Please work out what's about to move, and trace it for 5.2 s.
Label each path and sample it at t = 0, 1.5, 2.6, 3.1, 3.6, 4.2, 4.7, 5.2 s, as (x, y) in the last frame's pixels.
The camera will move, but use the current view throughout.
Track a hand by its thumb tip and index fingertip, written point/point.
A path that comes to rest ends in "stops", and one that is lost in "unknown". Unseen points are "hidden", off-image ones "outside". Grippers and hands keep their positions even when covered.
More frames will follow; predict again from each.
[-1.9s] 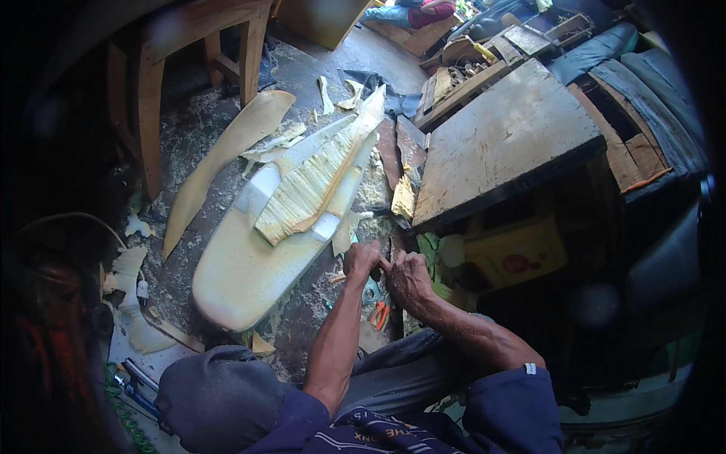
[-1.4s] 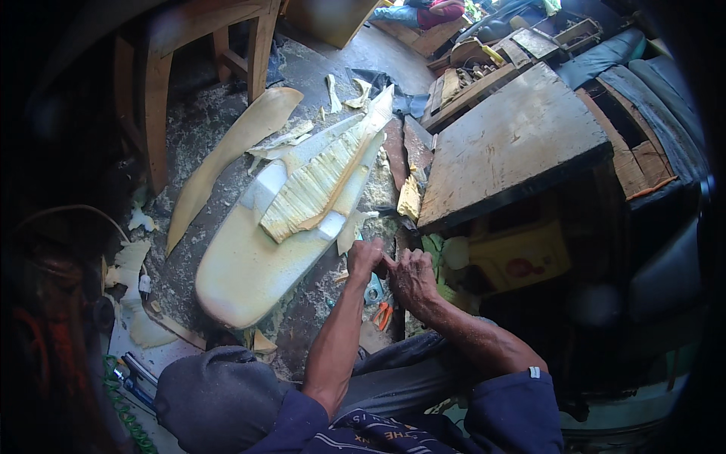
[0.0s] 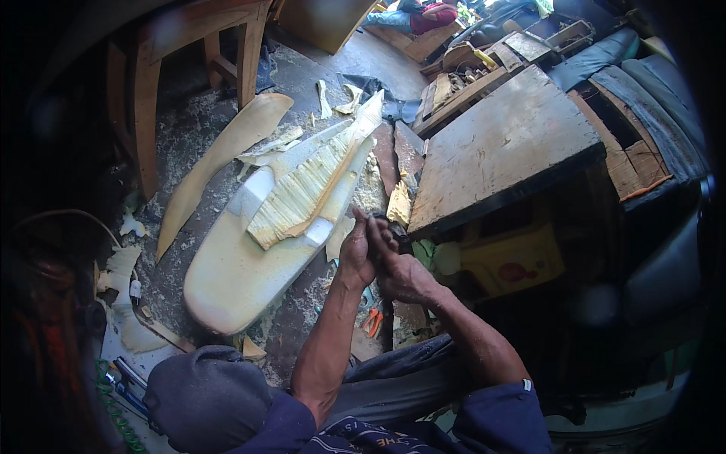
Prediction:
left hand: (359, 209)/(386, 222) (350, 206)/(373, 220) (380, 220)/(411, 207) (440, 223)/(452, 222) (432, 212)/(433, 215) (405, 212)/(413, 221) (402, 216)/(411, 226) (401, 217)/(407, 232)
right hand: (386, 272)/(382, 220) (372, 275)/(370, 220) (404, 218)/(422, 181) (451, 205)/(443, 198) (430, 206)/(437, 194) (409, 223)/(404, 223) (404, 226)/(405, 229) (399, 232)/(408, 235)

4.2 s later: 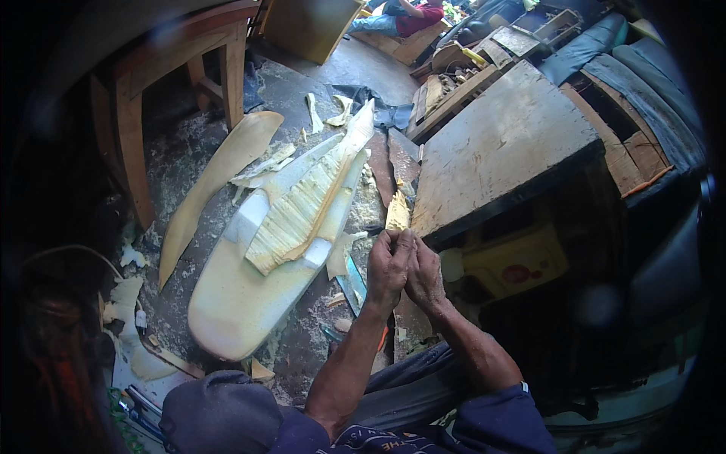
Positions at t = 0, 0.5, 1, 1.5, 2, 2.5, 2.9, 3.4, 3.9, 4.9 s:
left hand: (402, 229)/(411, 237) (400, 233)/(409, 242) (399, 233)/(406, 248) (386, 229)/(400, 250) (379, 232)/(394, 241) (388, 238)/(398, 240) (383, 232)/(407, 225) (386, 230)/(409, 234) (375, 223)/(398, 238) (381, 227)/(409, 228)
right hand: (408, 239)/(403, 239) (402, 243)/(404, 245) (398, 249)/(407, 251) (394, 241)/(398, 245) (389, 240)/(398, 245) (402, 239)/(391, 246) (413, 232)/(391, 231) (406, 232)/(383, 232) (393, 238)/(377, 240) (401, 229)/(387, 226)

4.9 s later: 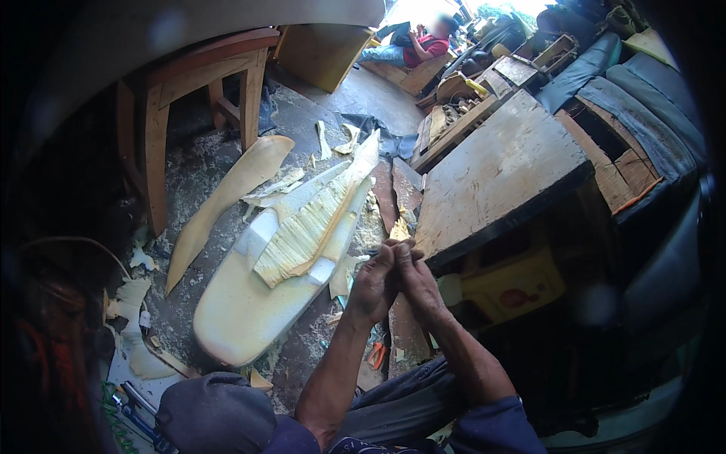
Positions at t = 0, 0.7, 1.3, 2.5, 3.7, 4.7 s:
long curved tan foam strip: (216, 202) (216, 202) (216, 202) (216, 202) (216, 202) (230, 168)
left hand: (382, 246)/(408, 248) (385, 250)/(403, 263) (373, 240)/(390, 259) (394, 241)/(398, 219) (375, 239)/(385, 223) (220, 181)/(215, 164)
right hand: (400, 248)/(388, 246) (399, 272)/(380, 244) (390, 281)/(383, 236) (452, 242)/(414, 230) (455, 291)/(445, 236) (433, 284)/(434, 266)

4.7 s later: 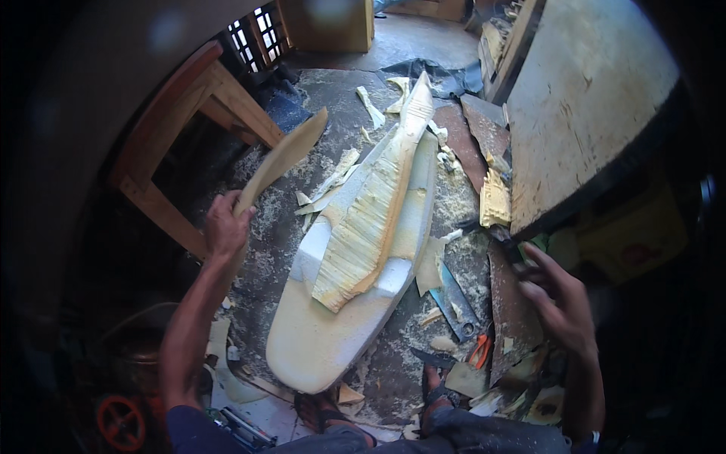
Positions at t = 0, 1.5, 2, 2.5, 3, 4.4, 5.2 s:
long curved tan foam strip: (244, 202) (544, 281) (547, 240) (520, 364) (492, 361) (493, 364) (568, 304)
foam motorcycle seat with ridged padding: (355, 263) (355, 263) (355, 263) (358, 253) (355, 246) (323, 278) (345, 275)
left hand: (253, 210)/(241, 195) (276, 286)/(277, 277) (306, 287)/(308, 282) (317, 298)/(312, 288) (330, 350)/(347, 323) (278, 369)/(264, 349) (316, 222)/(301, 204)
right hand: (530, 289)/(532, 254) (512, 262)/(498, 242) (531, 197)/(523, 184) (540, 309)/(508, 291) (488, 380)/(460, 362) (519, 362)/(480, 335) (537, 319)/(533, 273)

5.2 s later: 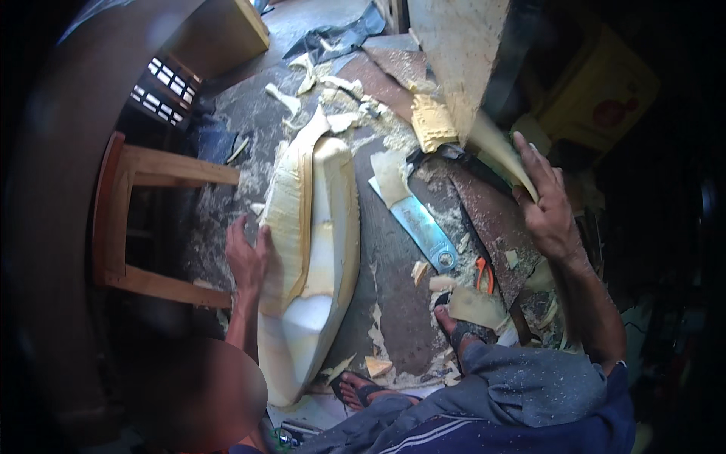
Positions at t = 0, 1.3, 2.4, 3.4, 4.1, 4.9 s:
long curved tan foam strip: (533, 199) (436, 338) (371, 305) (464, 294) (475, 282) (528, 212)
foam motorcycle seat with ridged padding: (306, 261) (277, 275) (284, 282) (291, 274) (279, 293) (304, 285)
left hand: (266, 227)/(248, 218) (348, 347)/(361, 315) (287, 308)/(279, 294) (252, 318)/(258, 308) (301, 337)/(277, 323) (247, 383)/(243, 382)
right hand: (511, 226)/(479, 180) (455, 360)/(410, 319) (388, 275)/(350, 273) (459, 269)/(441, 229) (472, 272)/(455, 232) (513, 260)/(511, 214)

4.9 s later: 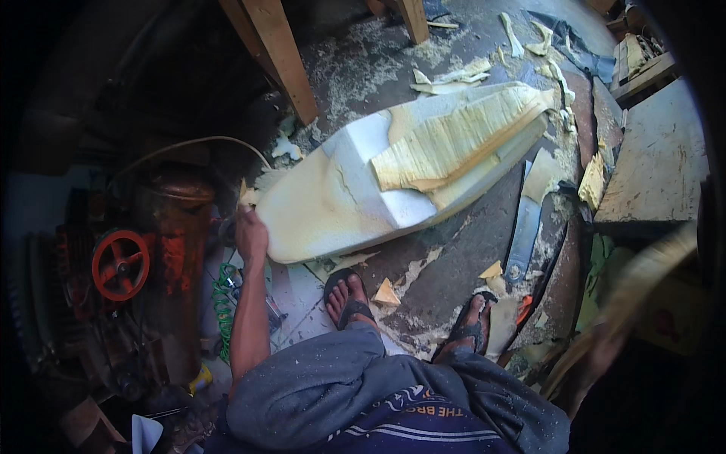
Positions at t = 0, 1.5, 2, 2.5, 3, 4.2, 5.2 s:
long curved tan foam strip: (613, 312) (624, 268) (525, 340) (534, 315) (593, 284) (569, 311) (623, 279)
foam motorcycle seat with ridged padding: (399, 173) (405, 168) (413, 162) (422, 162) (471, 163) (440, 156) (414, 159)
left hand: (251, 206)/(244, 201) (329, 193)/(316, 163) (321, 228)/(324, 197) (318, 203)/(313, 171) (442, 203)/(472, 182) (363, 250)/(372, 220) (352, 238)/(353, 208)
right hand: (582, 329)/(599, 300) (589, 273)/(609, 229) (575, 307)/(587, 274) (551, 332)/(544, 296) (581, 292)/(598, 263) (576, 305)/(576, 262) (600, 287)/(614, 269)

